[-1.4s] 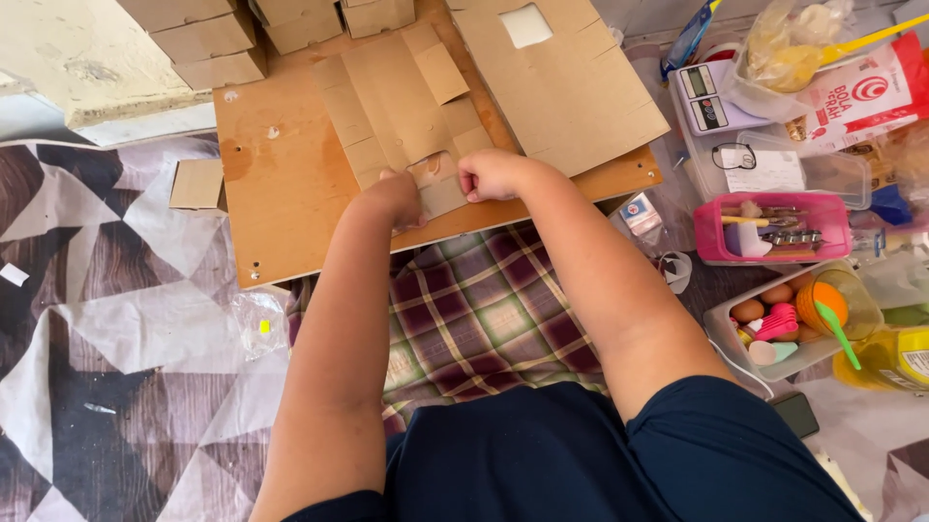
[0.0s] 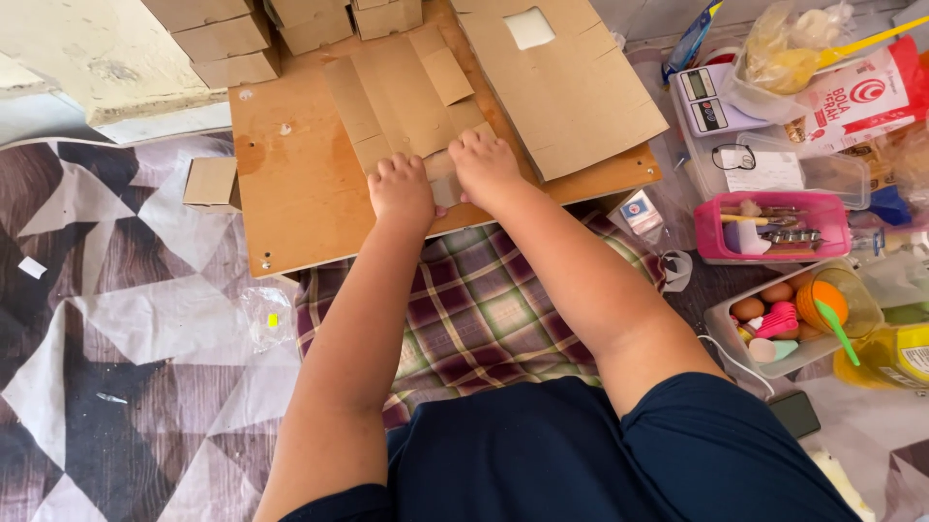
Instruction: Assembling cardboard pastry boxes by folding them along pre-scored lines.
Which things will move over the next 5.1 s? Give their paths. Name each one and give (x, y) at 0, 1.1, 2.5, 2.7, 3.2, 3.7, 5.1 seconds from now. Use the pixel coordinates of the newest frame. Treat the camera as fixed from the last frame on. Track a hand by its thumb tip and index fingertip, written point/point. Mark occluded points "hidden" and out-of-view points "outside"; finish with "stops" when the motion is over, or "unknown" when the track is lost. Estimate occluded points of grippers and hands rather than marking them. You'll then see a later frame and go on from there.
left hand: (436, 213)/(415, 172) (417, 231)/(419, 221) (396, 242)/(379, 233) (416, 236)/(404, 222) (435, 242)/(425, 222) (410, 217)/(406, 213) (414, 255)/(412, 248)
right hand: (465, 201)/(458, 158) (459, 212)/(455, 203) (446, 250)/(422, 219) (446, 250)/(422, 219) (442, 252)/(427, 208) (450, 251)/(428, 210) (451, 247)/(426, 209)

